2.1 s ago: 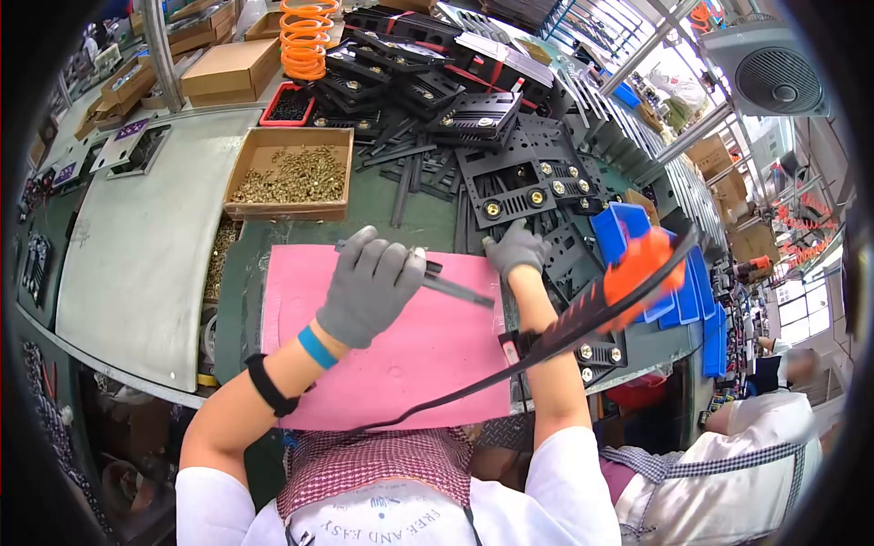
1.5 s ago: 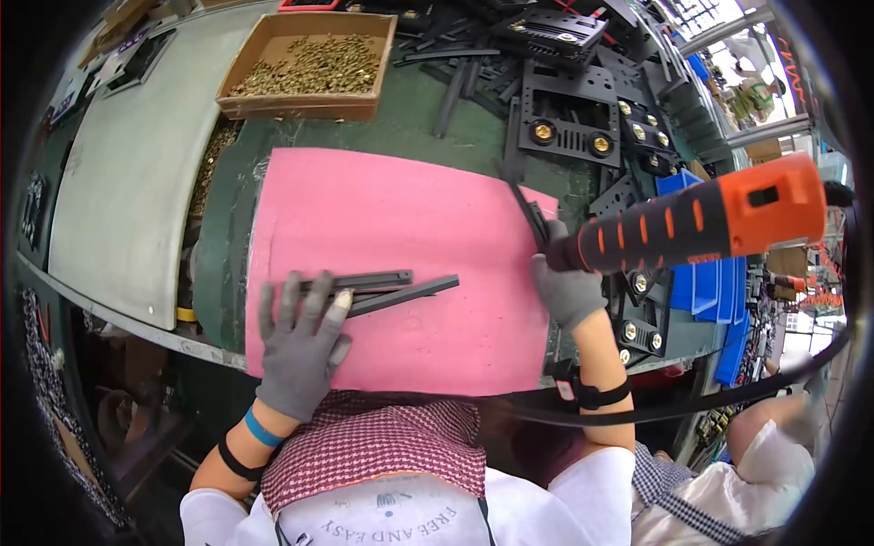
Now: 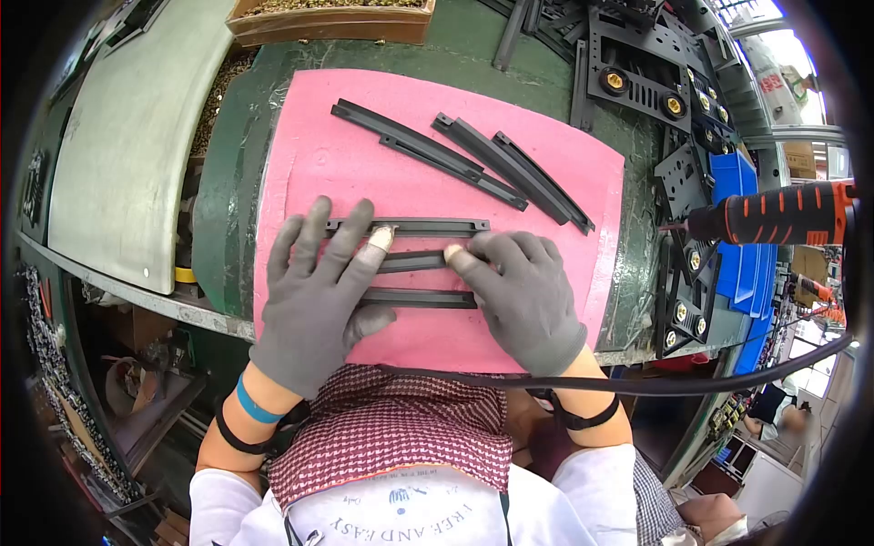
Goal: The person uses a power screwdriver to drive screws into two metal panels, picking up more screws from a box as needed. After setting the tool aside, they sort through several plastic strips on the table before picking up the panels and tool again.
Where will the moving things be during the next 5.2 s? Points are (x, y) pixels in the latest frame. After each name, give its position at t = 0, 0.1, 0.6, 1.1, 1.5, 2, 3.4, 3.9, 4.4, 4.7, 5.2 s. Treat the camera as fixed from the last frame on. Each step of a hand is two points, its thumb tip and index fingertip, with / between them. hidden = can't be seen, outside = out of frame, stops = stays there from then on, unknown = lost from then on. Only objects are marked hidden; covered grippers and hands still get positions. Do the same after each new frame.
black plastic strip: (407, 228) (408, 228) (360, 260) (348, 254) stops
black plastic strip: (417, 261) (426, 262) (524, 303) (524, 303) (524, 303) (524, 303) (524, 303) (524, 303) (540, 302) (561, 294) (544, 283)
black plastic strip: (407, 298) (405, 292) (352, 282) (341, 277) stops
black plastic strip: (406, 138) (406, 138) (406, 138) (525, 282) (533, 280) (533, 280) (533, 280) (533, 280) (554, 287) (546, 273) (526, 247)
black plastic strip: (453, 173) (453, 173) (453, 173) (547, 294) (558, 297) (558, 297) (558, 297) (558, 297) (555, 296) (561, 284) (547, 269)
black plastic strip: (498, 167) (498, 167) (498, 167) (498, 167) (518, 200) (509, 184) (546, 263) (546, 263) (573, 282) (565, 269) (527, 226)
black plastic strip: (512, 172) (512, 172) (512, 172) (512, 172) (510, 204) (499, 209) (367, 223) (346, 234) stops
black plastic strip: (545, 182) (545, 182) (545, 182) (545, 182) (540, 180) (537, 178) (546, 178) (383, 210) stops
left hand: (398, 311)/(380, 236) (388, 303)/(378, 233) (294, 277)/(299, 260) (375, 241)/(404, 198) (473, 177)/(498, 153) (428, 175)/(478, 147) (303, 219)/(319, 200) (446, 320)/(477, 262) (530, 294)/(555, 264) (563, 337)/(587, 279) (526, 315)/(553, 287)
right hand: (495, 283)/(465, 254) (513, 291)/(489, 260) (519, 258)/(510, 220) (570, 298)/(564, 269) (607, 234)/(601, 208) (599, 224)/(597, 202) (602, 233)/(606, 212) (606, 228)/(598, 201) (572, 327)/(581, 300) (610, 319)/(611, 287) (612, 291)/(613, 259)

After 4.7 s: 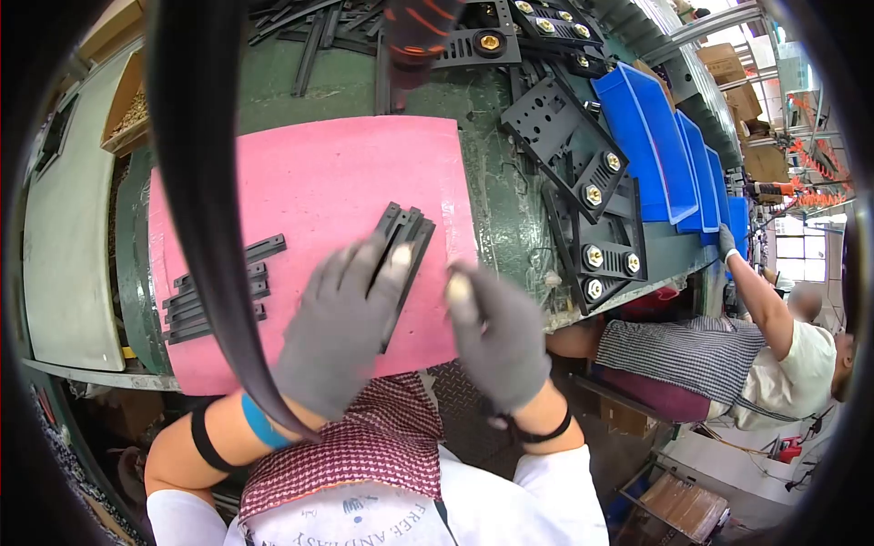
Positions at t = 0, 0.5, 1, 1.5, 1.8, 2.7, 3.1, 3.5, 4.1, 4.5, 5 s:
orange and black power screwdriver: (421, 25) (421, 25) (421, 25) (421, 25) (421, 25) (421, 25) (421, 25) (421, 25) (590, 25) (614, 90) (652, 102)
black metal panel with brass terminals: (564, 146) (564, 146) (564, 146) (566, 140) (592, 156) (587, 254) (349, 303) (358, 249) (356, 232) stops
black metal panel with brass terminals: (601, 232) (601, 232) (601, 232) (601, 232) (601, 232) (558, 236) (272, 279) (197, 284) (208, 281) stops
black plastic strip: (407, 284) (394, 277) (377, 304) (377, 304) (377, 304) (377, 304) hidden hidden hidden hidden hidden
black plastic strip: (385, 268) (369, 248) (387, 271) (387, 271) (387, 271) (387, 271) hidden hidden hidden hidden hidden
black plastic strip: (373, 259) (336, 231) (345, 251) (359, 252) (359, 252) (359, 252) hidden hidden hidden hidden hidden
black plastic strip: (229, 259) (229, 259) (234, 252) (219, 276) stops
handful of brass screws: hidden hidden hidden hidden hidden hidden hidden hidden hidden (180, 67) (208, 59)
left hand: (406, 328)/(406, 262) (363, 315)/(386, 280) (202, 270)/(206, 250) (239, 332)/(207, 276) (245, 329)/(207, 274) (288, 371)/(249, 296) (249, 373)/(260, 334) (149, 355)/(133, 306) (110, 137)/(119, 114) (175, 106)/(178, 57) (214, 78)/(209, 47)
right hand: (448, 295)/(444, 260) (452, 264)/(442, 230) (399, 265)/(389, 251) (629, 205)/(610, 163) (643, 209)/(641, 192) (568, 367)/(576, 361) (362, 399)/(352, 390) (340, 343)/(326, 317) (366, 22)/outside (459, 57)/(658, 20) (511, 52)/(630, 30)

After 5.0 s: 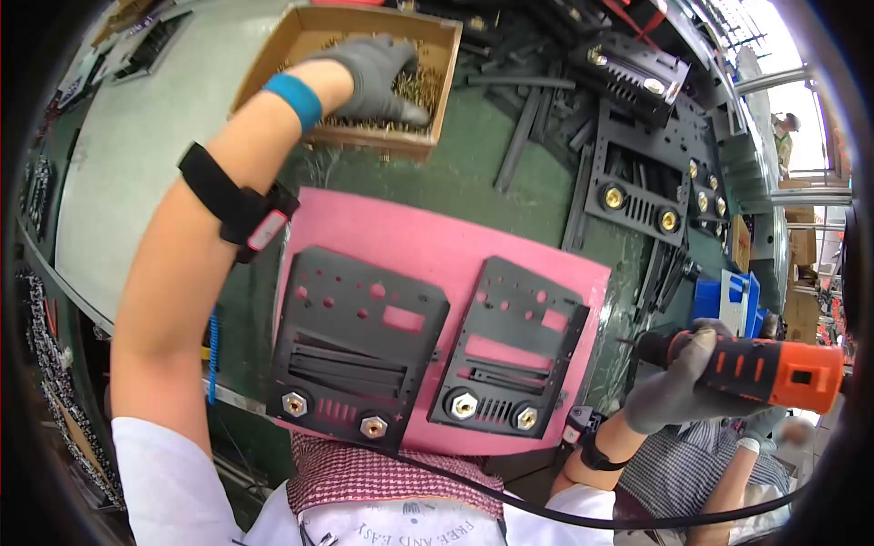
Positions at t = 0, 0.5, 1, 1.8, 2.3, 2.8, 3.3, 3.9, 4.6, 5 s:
orange and black power screwdriver: (744, 369) (731, 396) (717, 419) (657, 496) (655, 500) (677, 427) (663, 408) (666, 391) (671, 425) (664, 475)
black metal panel with brass terminals: (512, 348) (512, 348) (512, 348) (512, 348) (512, 348) (497, 346) (497, 363) (509, 359) (514, 364) (525, 376)
handful of brass screws: (407, 82) (367, 76) (319, 73) (499, 426) (483, 438) hidden hidden hidden hidden (512, 409)

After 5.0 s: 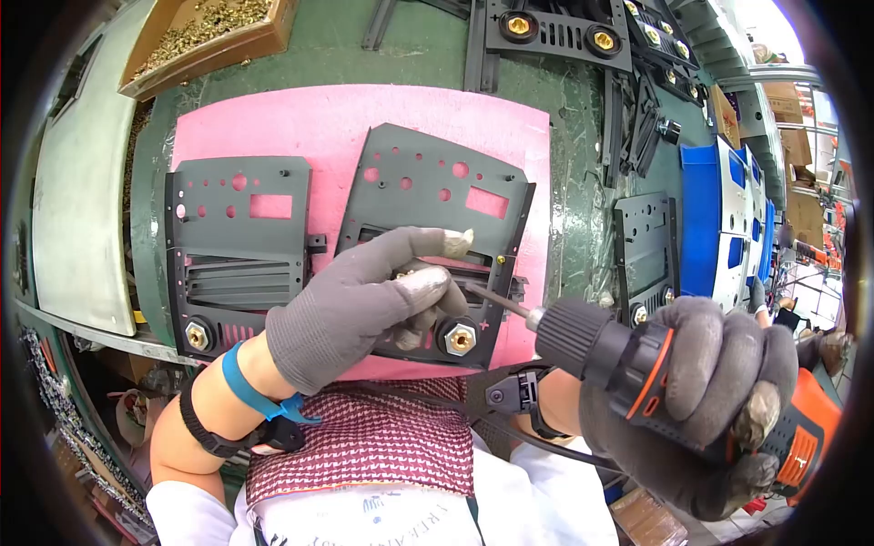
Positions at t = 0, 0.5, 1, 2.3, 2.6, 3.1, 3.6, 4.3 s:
orange and black power screwdriver: (690, 389) (689, 431) (676, 447) (682, 345) (674, 349) (656, 339) (641, 324) (647, 290)
black metal panel with brass terminals: (430, 246) (430, 246) (430, 246) (461, 264) (458, 268) (451, 269) (451, 272) (458, 276)
handful of brass screws: (407, 293) (396, 325) hidden hidden hidden hidden hidden hidden
left hand: (437, 275)/(459, 252) (426, 255)/(440, 308) (430, 269)/(450, 312) (456, 312)/(459, 290) (451, 333)/(453, 303) (433, 386)/(439, 367) (428, 389)/(437, 371) (419, 396)/(435, 377)
right hand: (736, 483)/(766, 394) (718, 538)/(755, 434) outside/(745, 467) (708, 411)/(713, 349) (702, 412)/(705, 349) (689, 394)/(685, 327) (678, 391)/(670, 320) (699, 304)/(661, 265)

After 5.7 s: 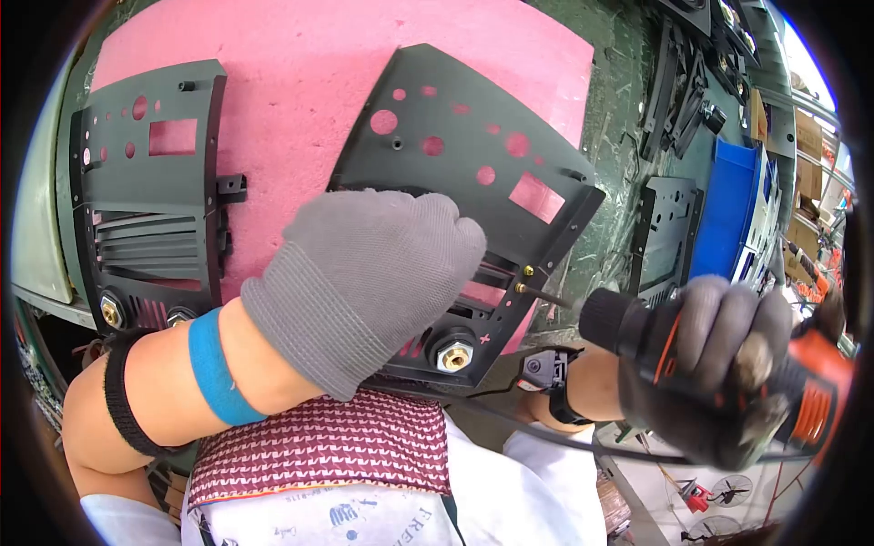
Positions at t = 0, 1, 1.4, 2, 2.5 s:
orange and black power screwdriver: (717, 366) (755, 334) hidden hidden (761, 438)
black metal panel with brass terminals: (457, 225) hidden hidden hidden outside
right hand: (762, 437)/(762, 370) (612, 345)/(729, 263) (702, 475)/(799, 371) unknown

